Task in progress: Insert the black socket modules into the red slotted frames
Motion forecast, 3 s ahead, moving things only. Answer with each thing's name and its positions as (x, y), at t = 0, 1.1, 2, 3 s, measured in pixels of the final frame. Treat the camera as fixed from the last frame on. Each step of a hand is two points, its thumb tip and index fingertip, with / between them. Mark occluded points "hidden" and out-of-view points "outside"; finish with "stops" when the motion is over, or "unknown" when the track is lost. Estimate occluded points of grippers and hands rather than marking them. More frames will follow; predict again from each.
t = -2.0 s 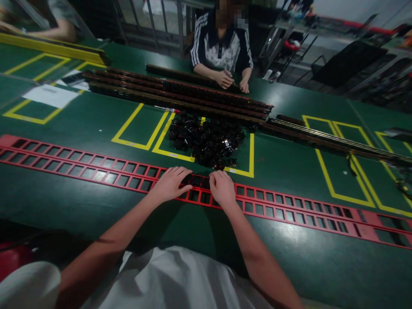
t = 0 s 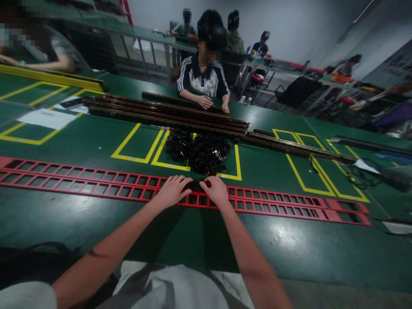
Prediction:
black socket module: hidden hidden (193, 169) (174, 184)
left hand: (191, 190)/(193, 181) (195, 190)/(193, 184) (195, 174)/(197, 165) (177, 187)/(177, 176)

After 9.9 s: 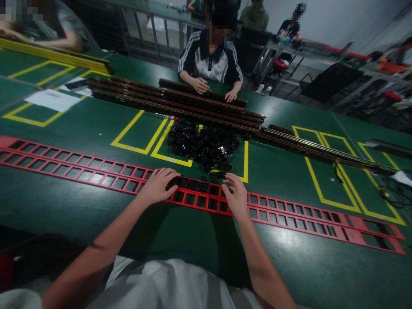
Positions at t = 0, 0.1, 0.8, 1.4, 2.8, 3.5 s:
right hand: (223, 183)/(222, 177) (219, 183)/(216, 180) (213, 185)/(211, 181) (212, 184)/(210, 181) unknown

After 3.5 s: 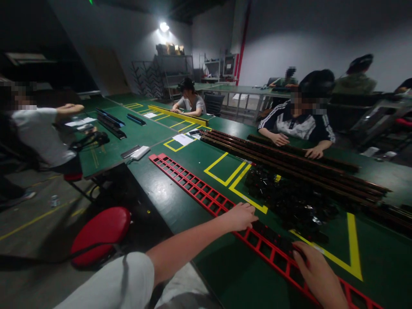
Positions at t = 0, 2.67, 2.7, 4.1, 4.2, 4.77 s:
left hand: (253, 227)/(256, 222) (257, 233)/(257, 225) (257, 233)/(257, 225) (252, 222)/(256, 219) (253, 213)/(256, 207) (247, 202)/(250, 196)

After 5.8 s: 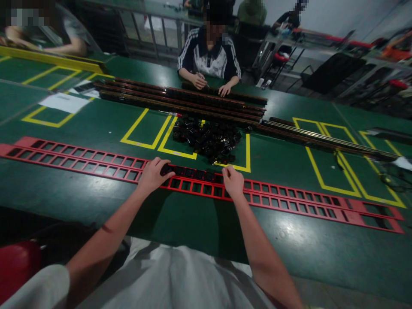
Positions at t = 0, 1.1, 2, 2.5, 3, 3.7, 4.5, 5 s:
left hand: (172, 171)/(170, 161) (166, 174)/(176, 161) (166, 173)/(172, 164) (166, 173)/(173, 163) (166, 173)/(173, 164) (166, 172)/(173, 163) (162, 172)/(171, 164) (162, 172)/(171, 163)

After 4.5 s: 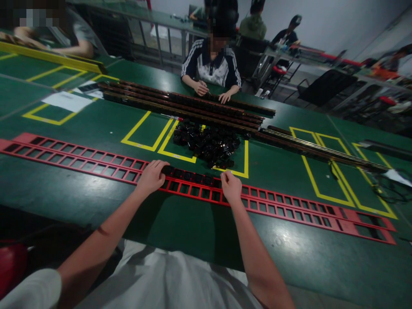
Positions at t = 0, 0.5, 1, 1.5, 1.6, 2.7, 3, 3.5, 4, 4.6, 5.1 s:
black socket module: hidden hidden hidden hidden hidden hidden (221, 168) (218, 168) (216, 169) (227, 179) (219, 182)
left hand: (161, 174)/(170, 166) (162, 174)/(171, 166) (164, 170)/(172, 165) (170, 173)/(174, 167) stops
right hand: (223, 174)/(221, 178) (223, 174)/(221, 178) (223, 174)/(221, 178) (223, 174)/(221, 178) (223, 174)/(221, 178) (224, 173)/(221, 173) (219, 172)/(220, 163) (218, 170)/(216, 164) (218, 168)/(213, 164) (228, 174)/(226, 177) (221, 176)/(220, 181)

